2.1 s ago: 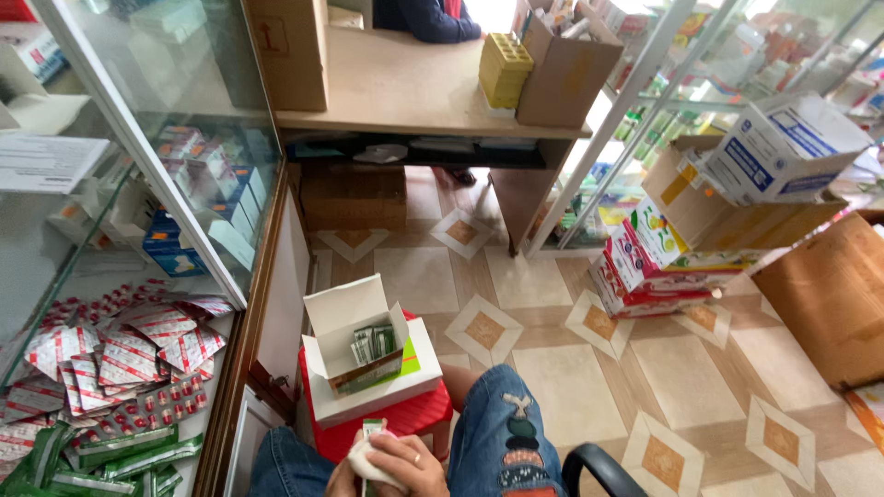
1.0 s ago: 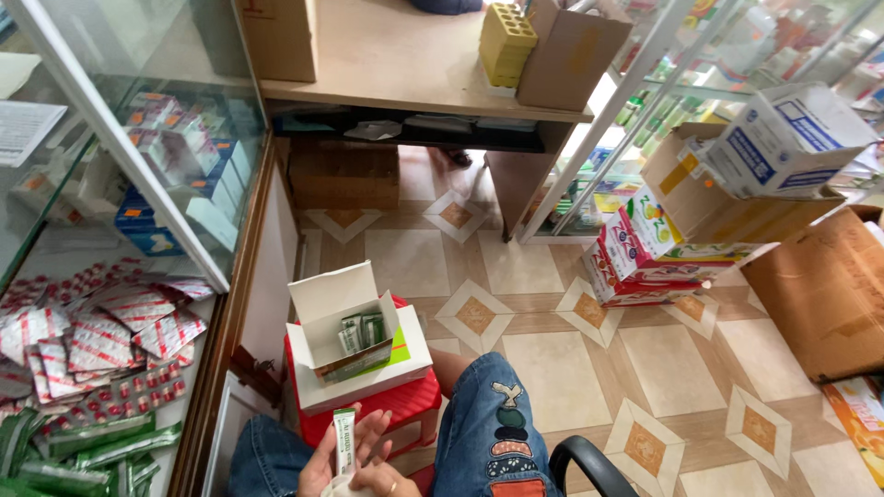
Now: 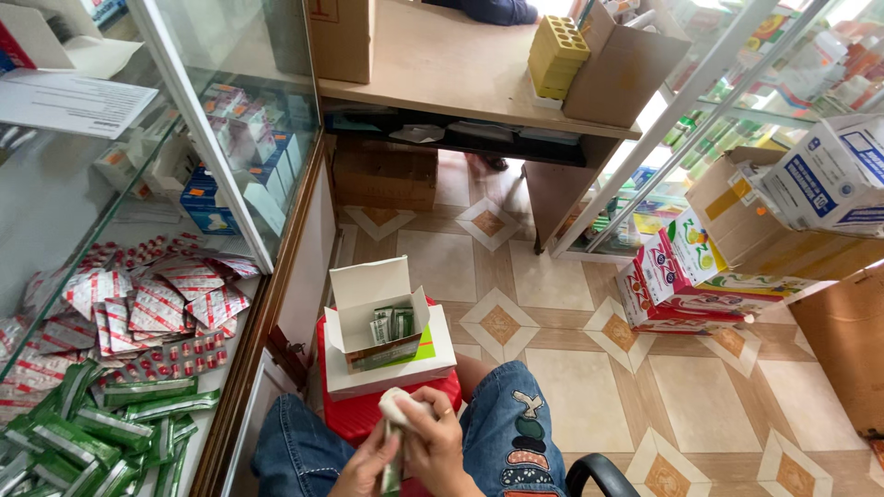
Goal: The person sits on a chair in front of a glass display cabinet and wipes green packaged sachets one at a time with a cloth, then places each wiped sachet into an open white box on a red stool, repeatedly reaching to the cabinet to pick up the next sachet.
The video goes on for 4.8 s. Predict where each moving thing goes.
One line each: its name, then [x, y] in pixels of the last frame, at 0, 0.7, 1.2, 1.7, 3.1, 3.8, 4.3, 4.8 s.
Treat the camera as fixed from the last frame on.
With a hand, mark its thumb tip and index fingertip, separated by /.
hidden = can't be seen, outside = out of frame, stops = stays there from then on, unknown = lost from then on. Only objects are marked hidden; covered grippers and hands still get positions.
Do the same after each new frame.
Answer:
white and pink cloth: [398, 406] [409, 420] [365, 477] [417, 425] [454, 406] [459, 404] [461, 394] [435, 424]
green sachet: [392, 456] [374, 435] [366, 421] [400, 457] [385, 310] hidden hidden hidden
left hand: [385, 429]/[405, 408] [362, 410]/[390, 403] [332, 403]/[380, 382] [383, 420]/[417, 399] [388, 306]/[383, 301] [380, 315]/[383, 314] [245, 362]/[240, 347] [205, 383]/[207, 378]
right hand: [409, 427]/[401, 403] [410, 426]/[409, 401] [372, 494]/[360, 470] [417, 436]/[413, 414] [460, 397]/[453, 383] [464, 395]/[459, 381] [464, 386]/[459, 373] [435, 413]/[426, 402]

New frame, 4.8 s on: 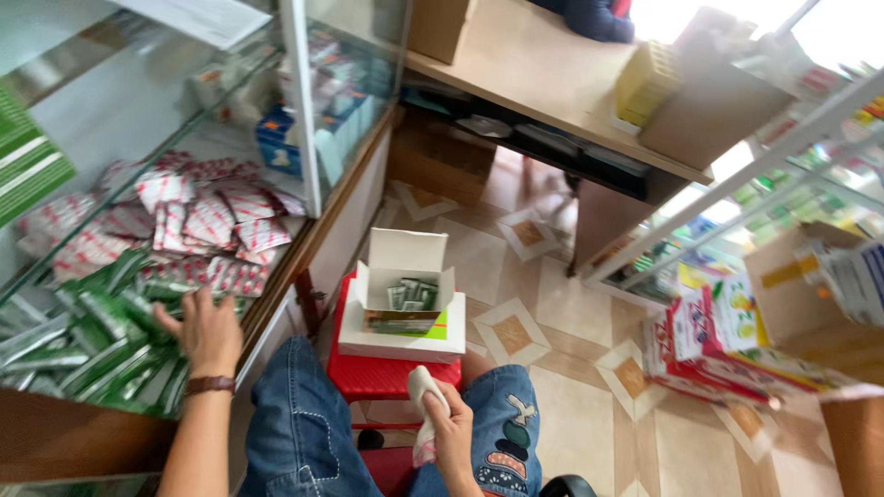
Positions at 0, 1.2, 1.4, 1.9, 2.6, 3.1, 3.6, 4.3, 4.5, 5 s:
white and pink cloth: [425, 406] [384, 378] [354, 403] [379, 401] [388, 395] [379, 415] [438, 394] [439, 385] [394, 389] [405, 394]
green sachet: [177, 291] [377, 379] [364, 359] [388, 373] [394, 370] [408, 380] [415, 405] [390, 380] [388, 376] [397, 388]
left hand: [227, 303]/[230, 299] [365, 341]/[405, 344] [352, 328]/[392, 329] [374, 344]/[414, 343] [362, 341]/[409, 335] [372, 353]/[422, 355] [422, 418]/[434, 387] [376, 347]/[418, 346] [365, 347]/[411, 343] [376, 356]/[424, 348]
right hand: [428, 395]/[423, 383] [377, 397]/[381, 371] [355, 423]/[353, 399] [381, 414]/[377, 393] [388, 413]/[389, 385] [380, 422]/[380, 400] [439, 397]/[446, 376] [434, 389]/[442, 369] [389, 406]/[396, 385] [399, 408]/[404, 388]

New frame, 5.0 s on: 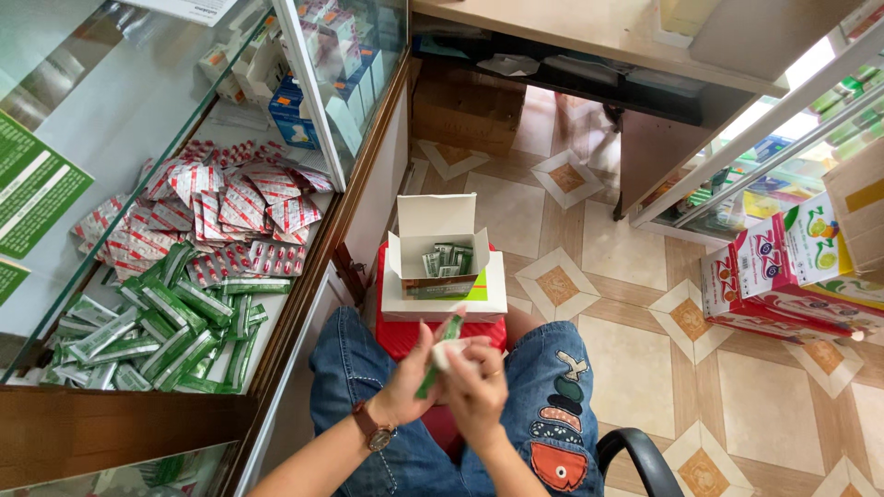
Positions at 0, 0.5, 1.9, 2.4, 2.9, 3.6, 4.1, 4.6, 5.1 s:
white and pink cloth: [450, 356] [487, 349] [521, 335] [521, 330] [490, 335] [467, 347] [453, 344] [413, 376] [487, 344]
green sachet: [439, 355] [458, 380] hidden hidden hidden hidden hidden hidden hidden
green sachet: [256, 286] [256, 286] [256, 286] [256, 286] [290, 284] [338, 281] [442, 364] [429, 334] [459, 388]
left hand: [418, 323]/[464, 311] [471, 359]/[482, 330] [444, 239]/[445, 231] [322, 254]/[319, 244] [281, 279]/[279, 275] [349, 264]/[351, 258] [440, 320]/[470, 330] [420, 307]/[456, 299] [464, 357]/[483, 345]
right hand: [446, 370]/[448, 352] [482, 348]/[489, 330] [530, 328]/[531, 315] [526, 322]/[527, 309] [490, 335]/[491, 322] [469, 344]/[468, 330] [455, 360]/[459, 340] [413, 390]/[413, 369] [485, 350]/[491, 332]

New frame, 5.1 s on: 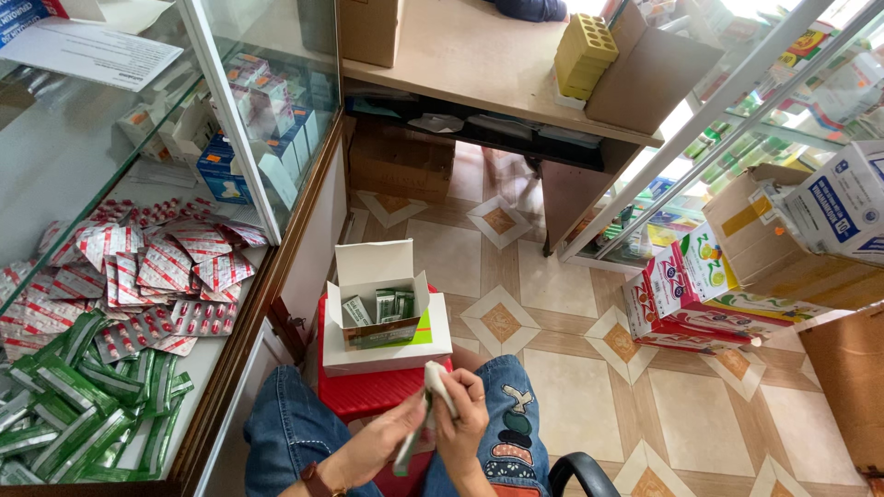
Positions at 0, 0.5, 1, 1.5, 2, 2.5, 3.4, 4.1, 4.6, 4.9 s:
white and pink cloth: [438, 387] [450, 383] [390, 415] [370, 437] [433, 395] [434, 394] [456, 401] [438, 406] [424, 412] [439, 410]
green sachet: [412, 436] [402, 413] [386, 395] [388, 388] [414, 431] [405, 415] hidden hidden hidden hidden
left hand: [416, 403]/[434, 389] [405, 389]/[416, 374] [373, 369]/[406, 358] [368, 365]/[411, 352] [411, 398]/[431, 381] [415, 403]/[410, 367] [373, 289]/[367, 287] [336, 305]/[340, 290] [310, 350]/[311, 335] [326, 335]/[328, 321]
right hand: [436, 393]/[440, 374] [450, 379]/[452, 362] [385, 429]/[391, 403] [360, 452]/[367, 430] [429, 398]/[434, 379] [441, 388]/[437, 376] [468, 377]/[458, 366] [450, 383]/[439, 374] [434, 386]/[423, 374] [446, 381]/[435, 373]

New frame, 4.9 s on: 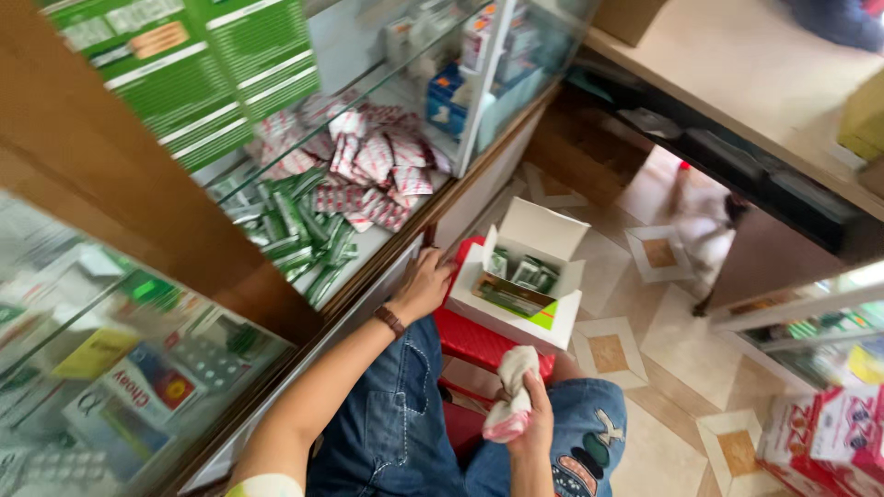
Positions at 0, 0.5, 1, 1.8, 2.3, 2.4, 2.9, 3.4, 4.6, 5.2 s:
white and pink cloth: [511, 393] [506, 395] [500, 398] [509, 384] [484, 333] [483, 333] [449, 349] [504, 355] [483, 357] [464, 371]
green sachet: hidden hidden hidden [498, 333] [482, 337] [483, 337] [475, 307] [488, 367] [488, 341] [494, 328]
left hand: [449, 274]/[455, 263] [357, 241]/[346, 234] [345, 235]/[334, 214] [500, 329]/[513, 326] [473, 316]/[504, 326] [474, 310]/[509, 319] [453, 279]/[493, 291] [483, 333]/[520, 355] [472, 313]/[510, 338] [464, 294]/[512, 298]
right hand: [531, 373]/[523, 360] [528, 376]/[514, 362] [519, 377]/[513, 363] [529, 373]/[524, 359] [483, 353]/[495, 333] [476, 351]/[488, 332] [448, 370]/[455, 347] [498, 368]/[509, 350] [473, 370]/[489, 349] [449, 377]/[459, 358]

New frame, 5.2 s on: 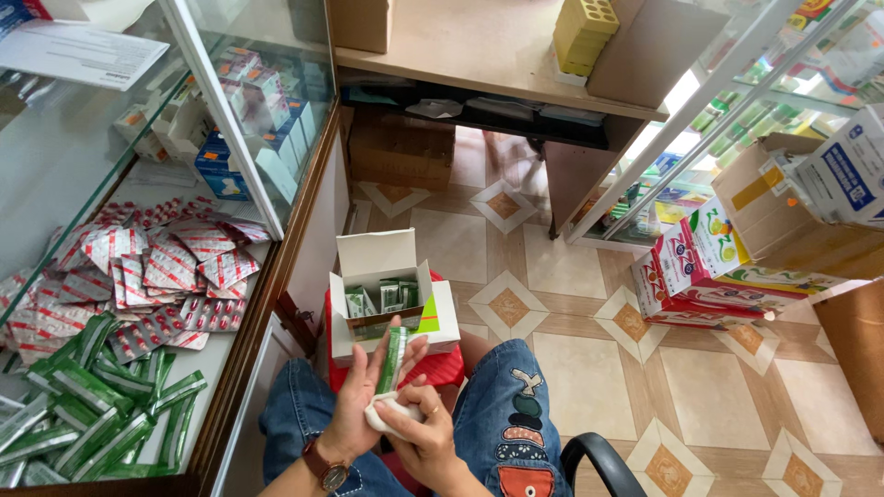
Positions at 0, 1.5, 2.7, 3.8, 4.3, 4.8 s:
white and pink cloth: [389, 414] [459, 384] [464, 381] [450, 374] [461, 369] [452, 381]
green sachet: [391, 362] [360, 283] hidden hidden hidden hidden
left hand: [350, 345]/[398, 320] [336, 280]/[333, 276] [354, 274]/[351, 268] [232, 310]/[160, 329] [230, 370]/[210, 354] [233, 320]/[234, 316]
right hand: [380, 427]/[378, 406] [470, 359]/[459, 351] [471, 352]/[463, 342] [456, 348]/[447, 341] [467, 345]/[457, 337] [459, 357]/[451, 346]

